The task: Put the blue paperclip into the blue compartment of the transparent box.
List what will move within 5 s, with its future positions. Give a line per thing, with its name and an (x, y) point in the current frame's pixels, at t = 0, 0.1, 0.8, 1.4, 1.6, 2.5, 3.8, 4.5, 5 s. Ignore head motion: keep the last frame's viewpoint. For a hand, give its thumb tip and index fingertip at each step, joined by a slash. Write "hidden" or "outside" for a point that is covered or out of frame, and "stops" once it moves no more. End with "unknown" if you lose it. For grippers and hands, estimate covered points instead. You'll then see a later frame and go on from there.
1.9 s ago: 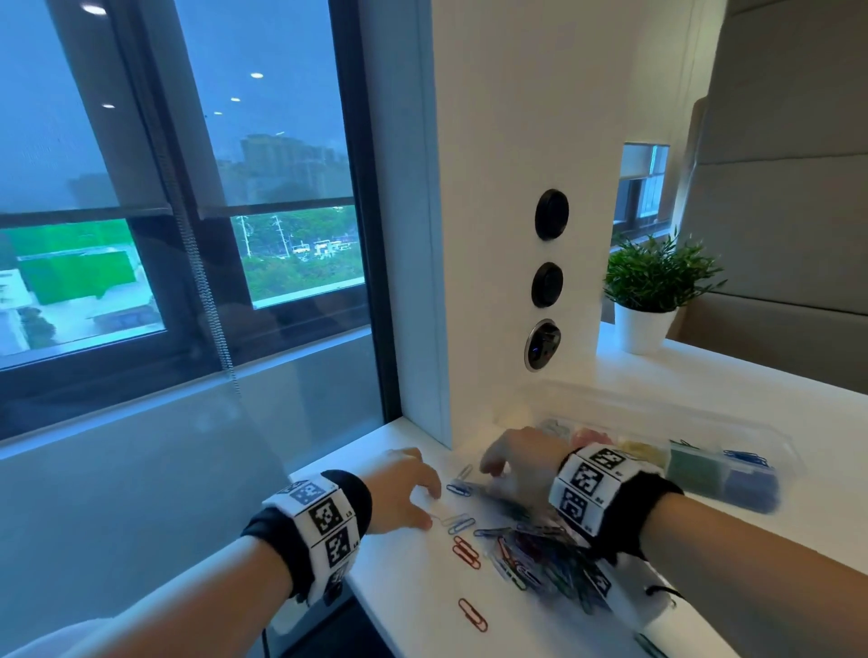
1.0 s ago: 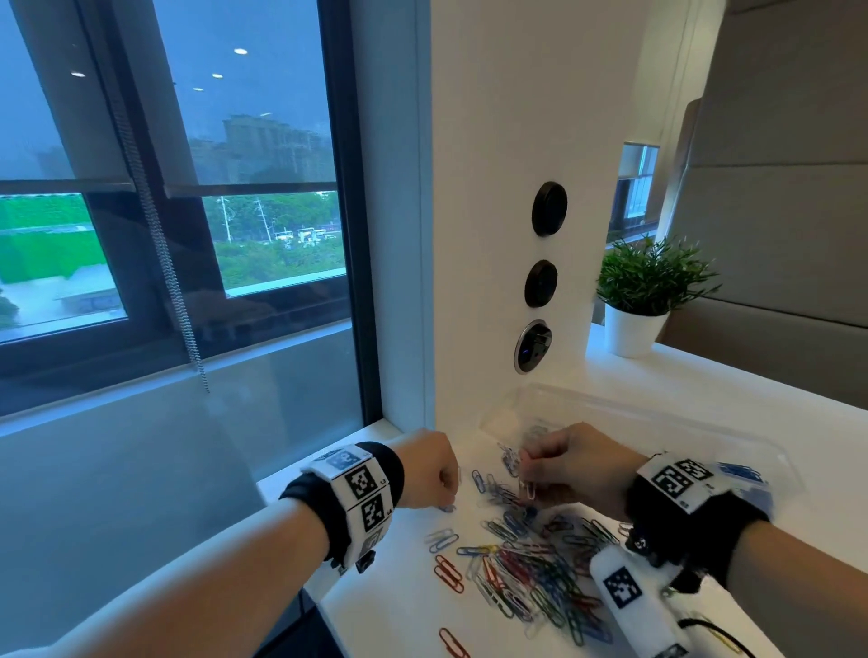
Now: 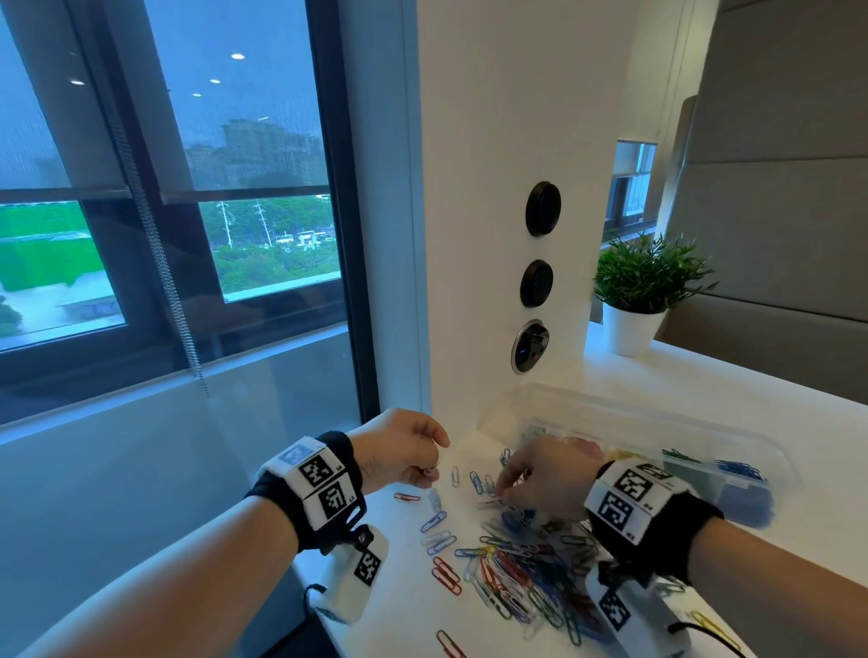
bunch of white paperclips: (446, 493) (444, 494) (437, 504) (409, 446) (407, 448) hidden (422, 456) hidden hidden
bunch of white paperclips: (536, 460) (535, 461) (534, 468) hidden hidden hidden (568, 462) (583, 447) hidden
left hand: (427, 462)/(443, 455) (411, 465)/(435, 463) (435, 493)/(429, 495) (412, 455)/(404, 443) (402, 440)/(406, 438) (449, 520)/(445, 525) (434, 442)/(428, 446) (496, 486)/(497, 469) (481, 491)/(467, 492)
right hand: (500, 485)/(497, 489) (489, 496)/(480, 493) (529, 455)/(529, 460) (495, 515)/(496, 516) (512, 505)/(503, 505) (500, 499)/(502, 504) (560, 469)/(573, 450) (564, 432)/(575, 440) (522, 468)/(514, 485)

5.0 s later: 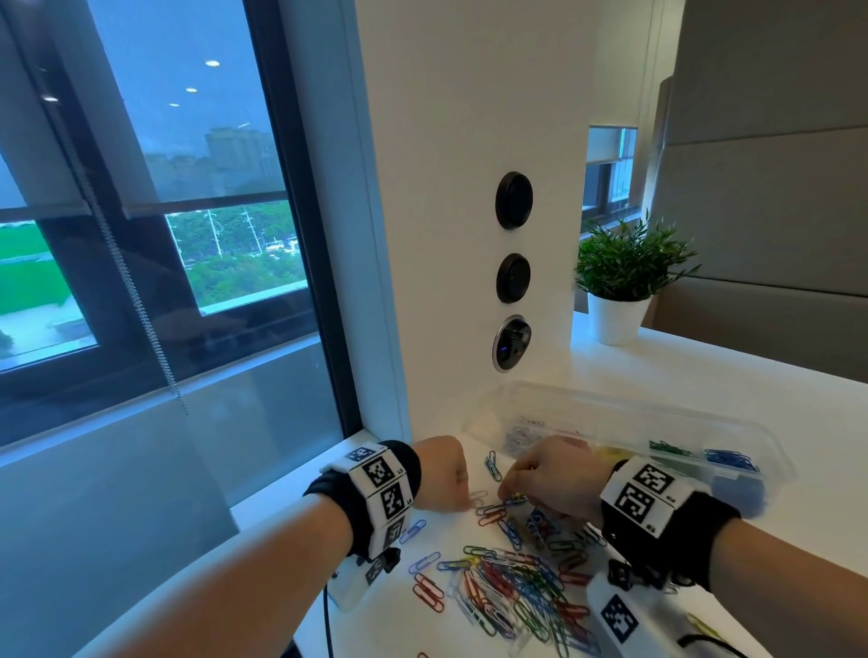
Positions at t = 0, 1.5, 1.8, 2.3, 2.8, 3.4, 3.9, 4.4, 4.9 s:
left hand: (465, 497)/(451, 500) (491, 397)/(484, 409) (503, 395)/(492, 404) (509, 367)/(521, 378) (519, 364)/(525, 363) (524, 617)/(547, 583) (532, 610)/(529, 604) (523, 564)/(543, 561) (525, 579)/(546, 572)
right hand: (504, 472)/(497, 491) (545, 337)/(527, 371) (556, 382)/(547, 374) (551, 400)/(554, 379) (550, 412)/(555, 380) (637, 605)/(616, 585) (649, 623)/(642, 629) outside outside

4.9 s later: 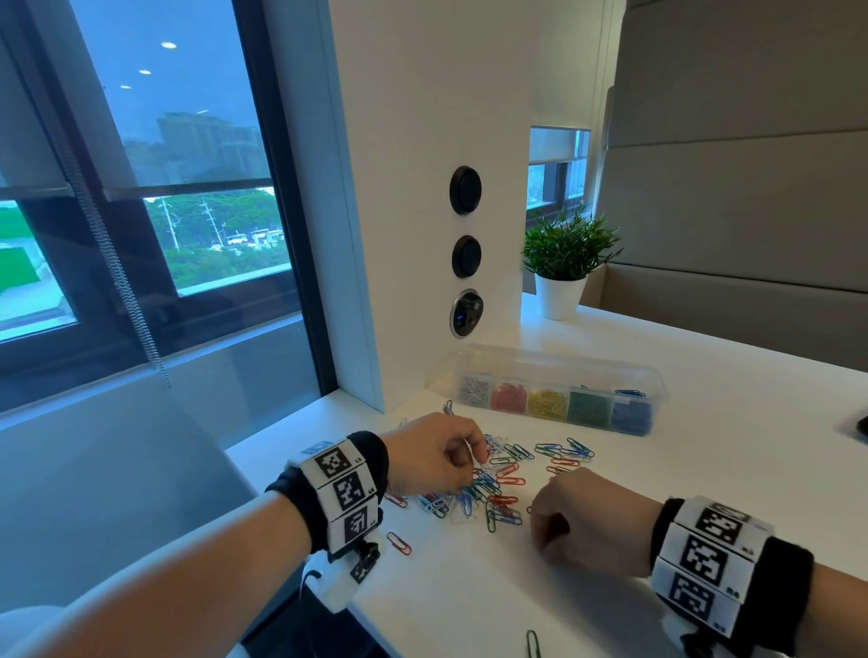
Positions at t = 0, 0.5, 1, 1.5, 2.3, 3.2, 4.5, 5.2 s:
bunch of green paperclips: hidden hidden (590, 517) (569, 487) (543, 450) hidden hidden (524, 395)
green paperclip: (533, 644) (533, 644) (533, 644) (516, 655) hidden hidden hidden hidden
left hand: (467, 474)/(483, 466) (466, 520)/(491, 502) (462, 558)/(487, 567) (515, 628)/(531, 625) (469, 429)/(451, 450) (446, 420)/(444, 425) (428, 443)/(417, 448) (448, 379)/(447, 397)
right hand: (540, 540)/(528, 541) (555, 526)/(537, 522) (582, 519)/(575, 506) (499, 530)/(471, 521) (535, 437)/(535, 438) (486, 461)/(484, 469) (476, 423)/(477, 428) (509, 387)/(517, 388)

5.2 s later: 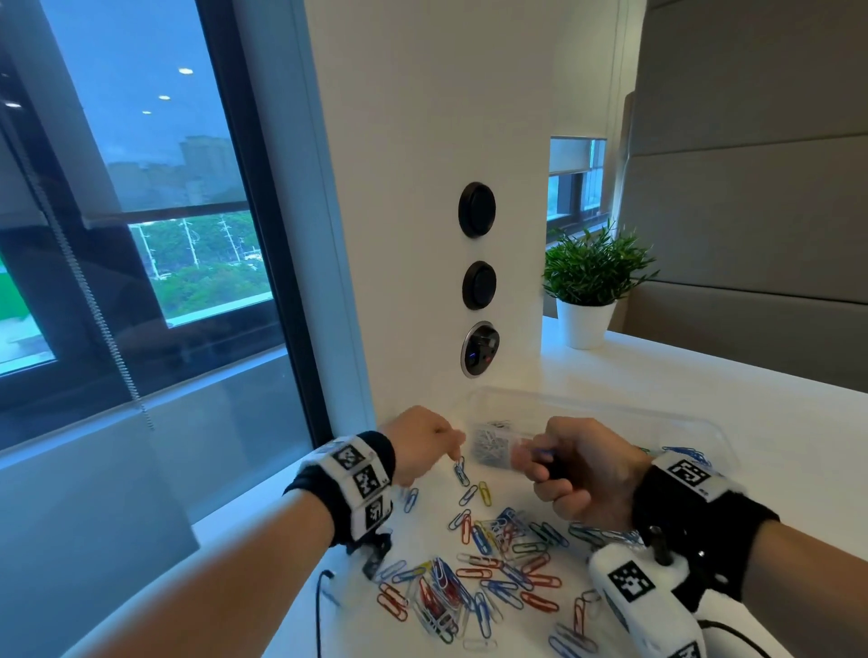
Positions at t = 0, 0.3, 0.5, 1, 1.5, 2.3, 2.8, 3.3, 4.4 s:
bunch of green paperclips: hidden hidden hidden (450, 464) hidden hidden hidden hidden (547, 480)
bunch of green paperclips: (556, 467) (574, 486) hidden hidden hidden hidden hidden hidden (722, 516)
left hand: (460, 435)/(459, 458) (468, 473)/(473, 469) (472, 469)/(470, 472) (449, 454)/(430, 445) (475, 473)/(463, 493) (522, 543)/(513, 548) (512, 521)/(497, 533) (563, 504)/(563, 516) (572, 473)/(581, 481)
right hand: (537, 455)/(547, 457) (566, 482)/(558, 476) (549, 498)/(548, 502) (547, 501)/(539, 514) (550, 524)/(550, 525) (571, 515)/(556, 511) (578, 505)/(585, 513) (619, 543)/(620, 554) (702, 498)/(702, 508)

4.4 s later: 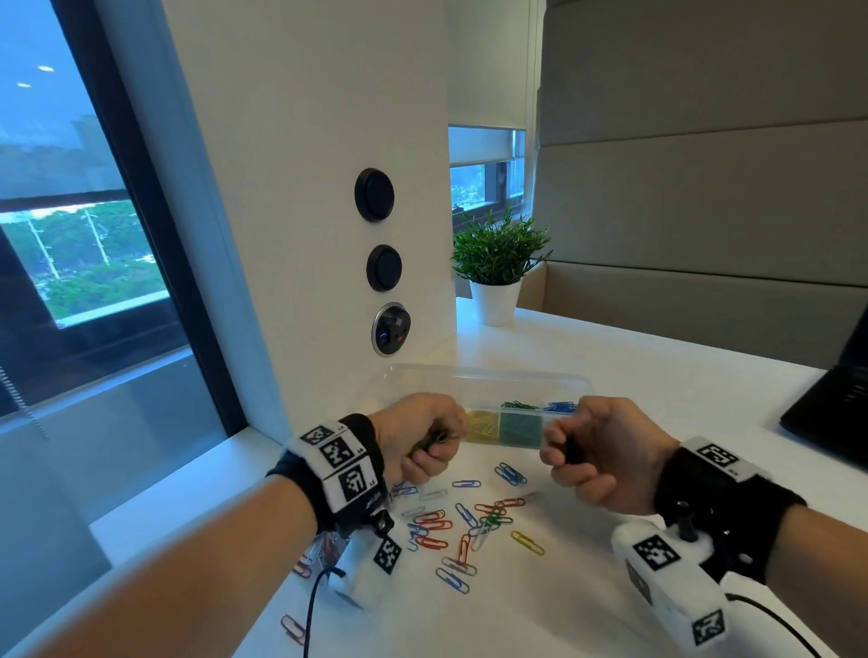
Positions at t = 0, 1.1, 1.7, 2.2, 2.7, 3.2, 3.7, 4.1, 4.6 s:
bunch of green paperclips: (434, 437) hidden (369, 393) (307, 427) hidden hidden hidden hidden hidden
left hand: (456, 429)/(462, 434) (504, 519)/(490, 519) (368, 393)/(365, 407) (315, 419)/(315, 420) (278, 434)/(266, 483) (212, 546)/(207, 599) (283, 619)/(300, 584) (301, 591)/(319, 563) (324, 561)/(326, 560)
right hand: (558, 437)/(555, 445) (537, 493)/(542, 504) (492, 436)/(517, 440) (430, 469)/(443, 488) (356, 618)/(357, 618) (338, 636)/(341, 638) (355, 620)/(345, 613) (352, 608)/(338, 600) (367, 587)/(374, 573)

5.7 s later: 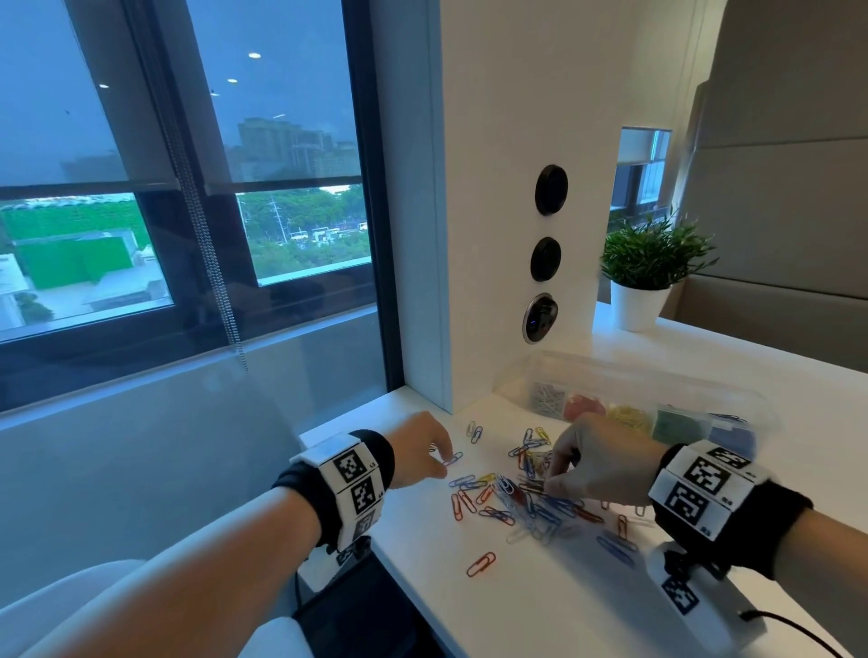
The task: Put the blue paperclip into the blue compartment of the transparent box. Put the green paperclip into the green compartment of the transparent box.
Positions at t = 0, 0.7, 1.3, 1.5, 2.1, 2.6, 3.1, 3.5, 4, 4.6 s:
bunch of green paperclips: hidden hidden hidden hidden hidden hidden hidden hidden (602, 437) (627, 433)
left hand: (452, 463)/(454, 455) (470, 480)/(458, 479) (450, 603)/(450, 595) outside outside (384, 655)/outside (482, 478)/(477, 495) (476, 437)/(465, 451) (518, 393)/(511, 410) (516, 372)/(539, 394)
right hand: (543, 486)/(555, 495) (567, 490)/(589, 492) outside outside outside outside (556, 500)/(575, 521) (549, 479)/(575, 491) (593, 425)/(613, 450) (633, 387)/(585, 412)

